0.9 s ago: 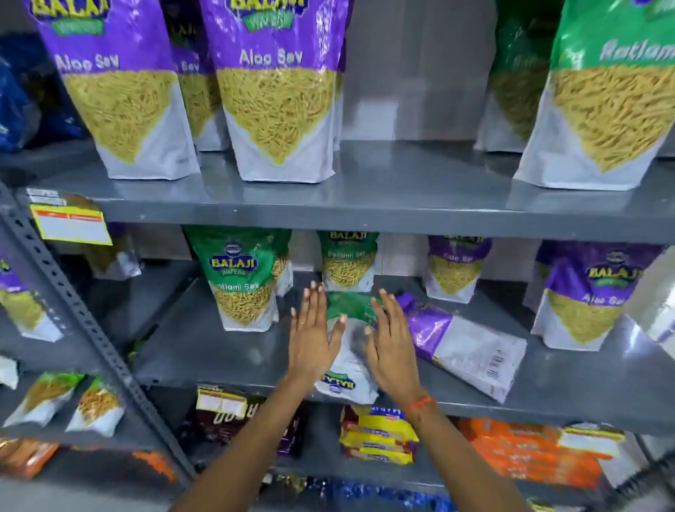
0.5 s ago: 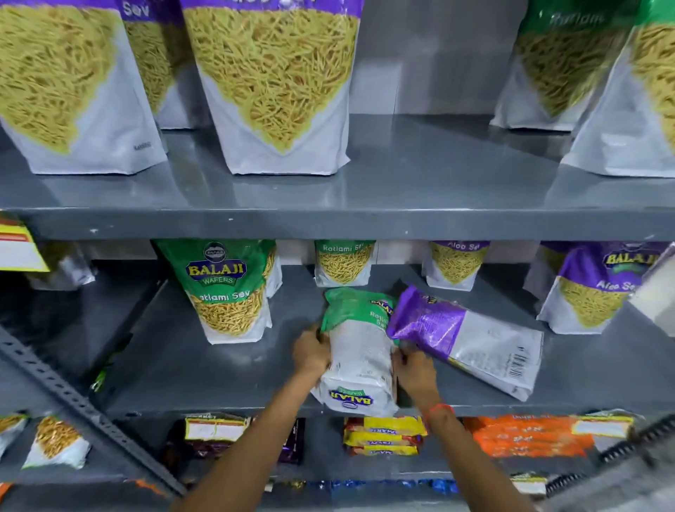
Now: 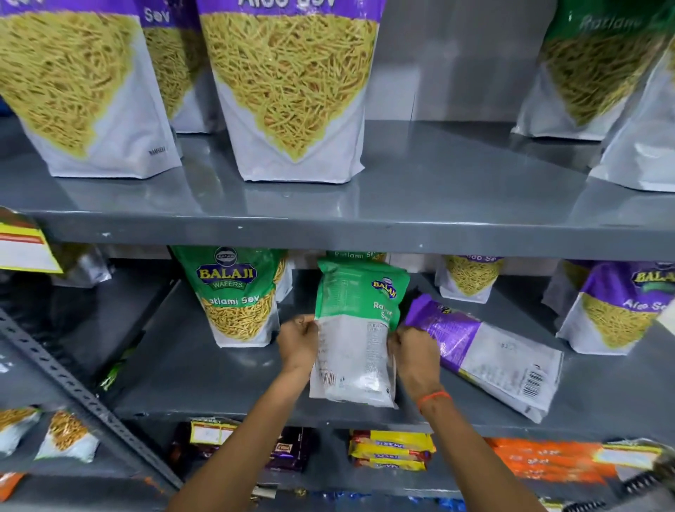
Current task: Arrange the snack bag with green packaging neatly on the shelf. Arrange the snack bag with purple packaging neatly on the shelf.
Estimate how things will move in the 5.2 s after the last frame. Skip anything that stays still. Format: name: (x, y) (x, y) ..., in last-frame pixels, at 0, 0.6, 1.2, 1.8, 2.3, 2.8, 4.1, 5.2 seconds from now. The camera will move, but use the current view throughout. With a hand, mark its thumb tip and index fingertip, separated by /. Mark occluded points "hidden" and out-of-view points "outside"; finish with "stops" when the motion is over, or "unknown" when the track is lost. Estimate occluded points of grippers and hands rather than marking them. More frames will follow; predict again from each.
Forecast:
green Balaji Ratlami Sev bag: (356, 333) (360, 306) (356, 309) (355, 301) (356, 295) stops
purple Balaji Aloo Sev bag: (485, 356) (485, 356) (485, 356) (485, 356) (472, 352) (480, 324) (489, 305) (533, 300)
left hand: (310, 326)/(314, 326) (344, 348)/(327, 327) (375, 345)/(336, 325) (339, 341)/(328, 325) (469, 359)/(470, 369) (475, 336)/(479, 330) (491, 344)/(468, 315) (612, 356)/(586, 330)
right hand: (395, 332)/(400, 343) (402, 316)/(400, 322) (399, 319)/(378, 319) (375, 331)/(384, 308) (486, 319)/(497, 339) (528, 319)/(523, 321) (509, 341)/(515, 319) (637, 356)/(635, 330)

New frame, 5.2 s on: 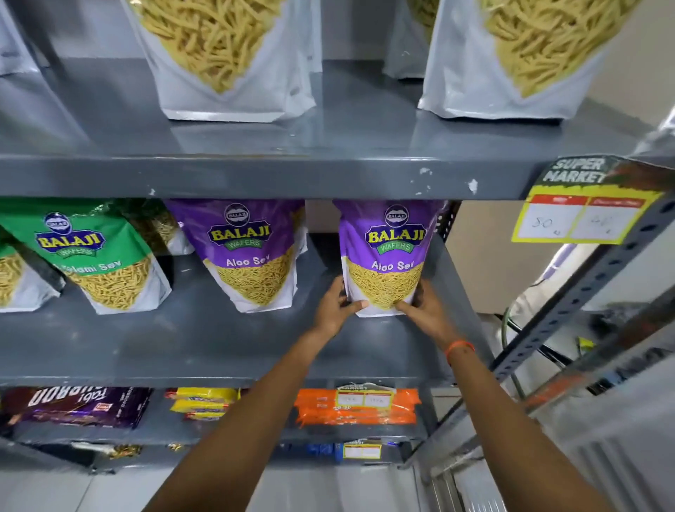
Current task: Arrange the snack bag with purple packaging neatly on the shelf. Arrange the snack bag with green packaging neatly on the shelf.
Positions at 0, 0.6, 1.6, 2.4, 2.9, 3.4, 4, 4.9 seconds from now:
green Balaji Ratlami Sev bag: (90, 253) (90, 253) (90, 253) (90, 253) (90, 253) (111, 249) (72, 297) (1, 302)
purple Balaji Aloo Sev bag: (245, 253) (245, 253) (253, 253) (266, 295) (275, 300) stops
purple Balaji Aloo Sev bag: (386, 257) (410, 293) (433, 306) (433, 306) (433, 306) (433, 306) (433, 306) hidden
left hand: (365, 306)/(356, 282) (379, 360)/(371, 329) (244, 302)/(234, 288) (243, 358)/(237, 343) (78, 314)/(26, 273) (99, 305)/(101, 284) (63, 361)/(74, 332) outside
right hand: (392, 305)/(405, 280) (409, 364)/(422, 334) (273, 296)/(291, 272) (280, 354)/(281, 341) (101, 309)/(129, 269) (127, 288)/(144, 280) (91, 345)/(114, 322) outside

